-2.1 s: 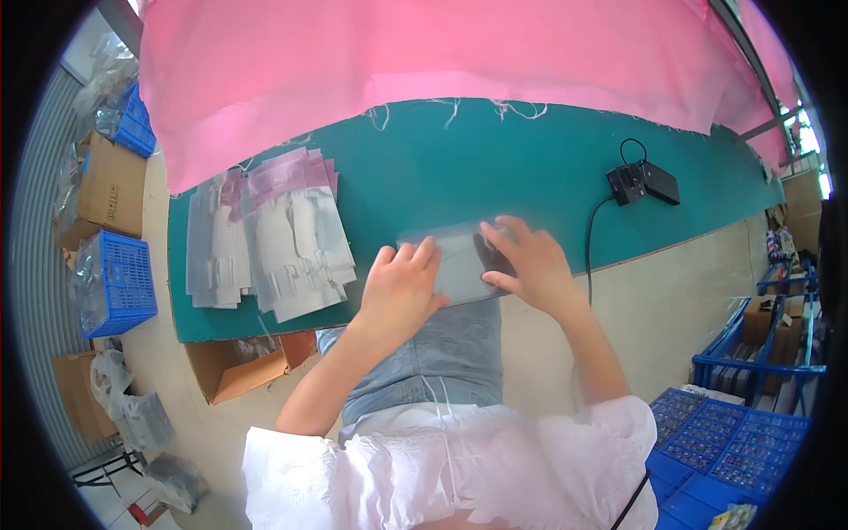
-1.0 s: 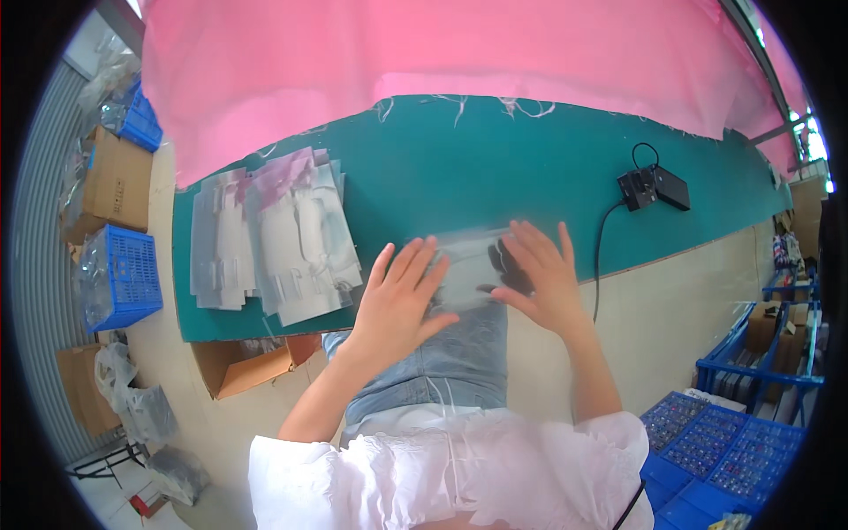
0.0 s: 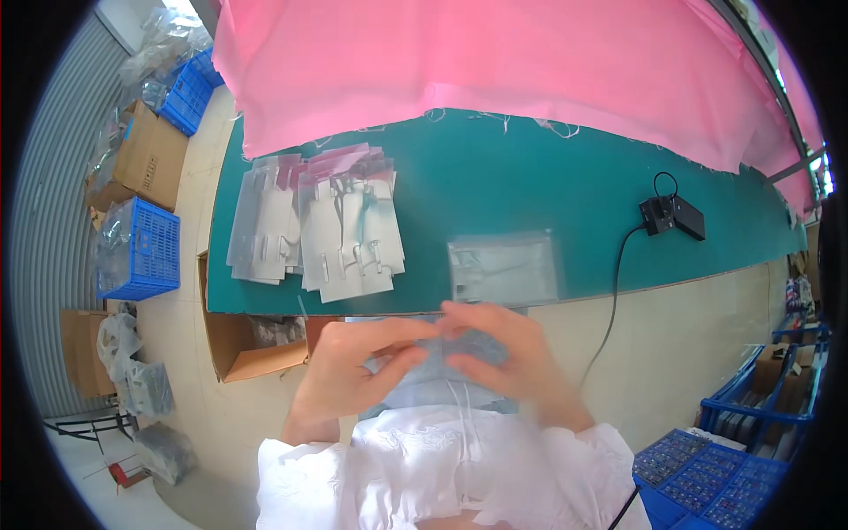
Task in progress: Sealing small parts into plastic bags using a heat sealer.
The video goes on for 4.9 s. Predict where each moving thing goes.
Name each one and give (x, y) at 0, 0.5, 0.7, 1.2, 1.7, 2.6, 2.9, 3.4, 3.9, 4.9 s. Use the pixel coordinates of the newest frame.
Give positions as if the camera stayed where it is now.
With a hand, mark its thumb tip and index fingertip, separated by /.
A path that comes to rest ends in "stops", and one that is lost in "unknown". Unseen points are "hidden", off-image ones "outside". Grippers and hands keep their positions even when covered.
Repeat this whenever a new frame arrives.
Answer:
clear plastic bag: (440, 347) (469, 335) (473, 338) (478, 344) (475, 348) (466, 351) (466, 352) (461, 339) (485, 337) (488, 345)
left hand: (415, 353)/(427, 330) (462, 345)/(472, 295) (466, 347)/(478, 306) (469, 361)/(475, 334) (465, 354)/(454, 345) (442, 364)/(437, 344) (435, 363)/(433, 347) (441, 342)/(459, 296) (475, 334)/(481, 285) (479, 347)/(488, 320)
right hand: (461, 358)/(448, 319) (476, 335)/(477, 308) (478, 339)/(484, 319) (481, 350)/(489, 339) (491, 346)/(493, 336) (496, 346)/(499, 332) (495, 348)/(499, 334) (488, 344)/(484, 325) (488, 326)/(503, 308) (492, 339)/(494, 326)

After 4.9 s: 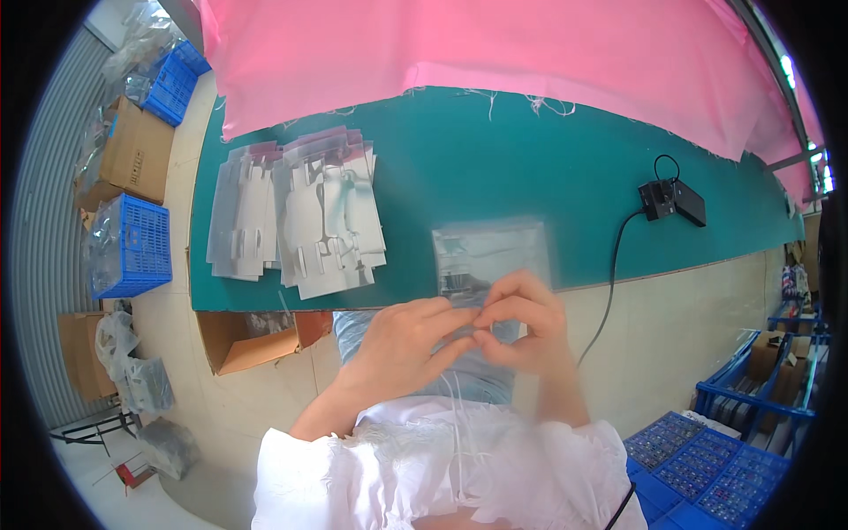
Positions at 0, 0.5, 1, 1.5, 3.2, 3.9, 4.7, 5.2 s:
clear plastic bag: (474, 342) (475, 340) (478, 342) (483, 346) (494, 342) (498, 340) (497, 342) (479, 340)
left hand: (465, 343)/(474, 315) (466, 342)/(471, 310) (467, 342)/(469, 324) (463, 354)/(466, 335) (456, 357)/(461, 332) (448, 356)/(453, 325) (441, 356)/(441, 342) (413, 334)/(422, 301)
right hand: (479, 335)/(481, 322) (481, 331)/(485, 319) (487, 330)/(493, 320) (500, 329)/(505, 319) (538, 318)/(541, 307) (552, 312)/(559, 303) stops

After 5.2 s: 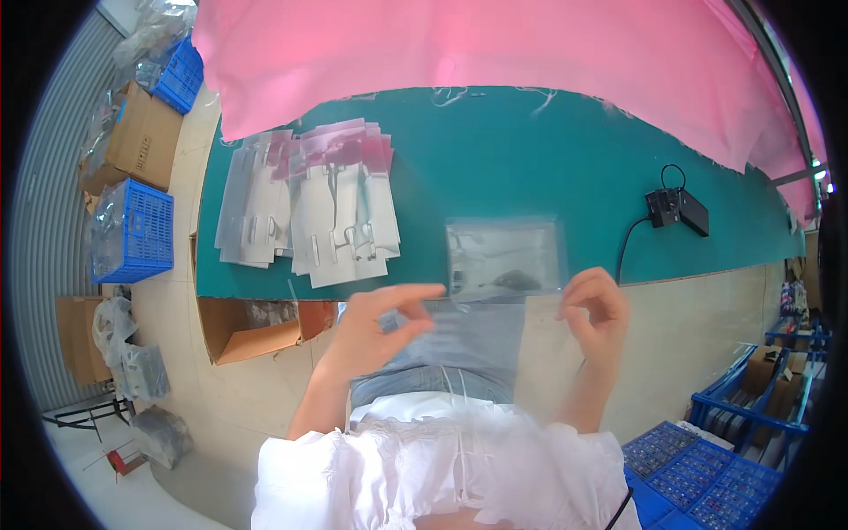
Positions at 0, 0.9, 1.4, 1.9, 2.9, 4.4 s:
clear plastic bag: (490, 334) (478, 339) (476, 336) (475, 338) (474, 342) (473, 328)
left hand: (424, 326)/(435, 293) (464, 322)/(484, 276) (464, 332)/(474, 288) (465, 332)/(464, 319) (454, 342)/(450, 333) (457, 318)/(472, 279)
right hand: (565, 313)/(571, 304) (479, 325)/(495, 314) (478, 326)/(473, 305) (474, 324)/(478, 315) (492, 323)/(496, 316) (472, 315)/(498, 294)

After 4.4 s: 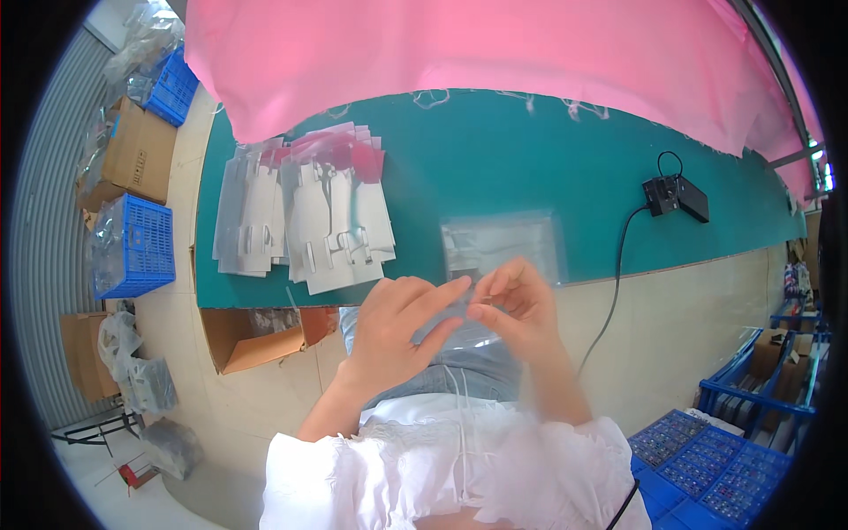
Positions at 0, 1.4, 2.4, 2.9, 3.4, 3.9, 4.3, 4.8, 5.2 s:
clear plastic bag: (470, 327) (474, 352) (484, 348) (488, 343) (492, 350) (498, 350) (502, 351) (508, 348) (510, 348)
left hand: (454, 319)/(466, 278) (467, 356)/(470, 341) (469, 348)/(479, 326) (471, 337)/(477, 333) (472, 350)/(478, 337) (466, 354)/(477, 342) (462, 354)/(469, 347) stops
right hand: (469, 315)/(495, 292) (472, 346)/(479, 330) (484, 331)/(493, 319) (496, 327)/(501, 313) (508, 321)/(516, 311) (518, 322)/(527, 311) (533, 317)/(540, 305) (543, 314)/(549, 303) (553, 311)/(559, 300)

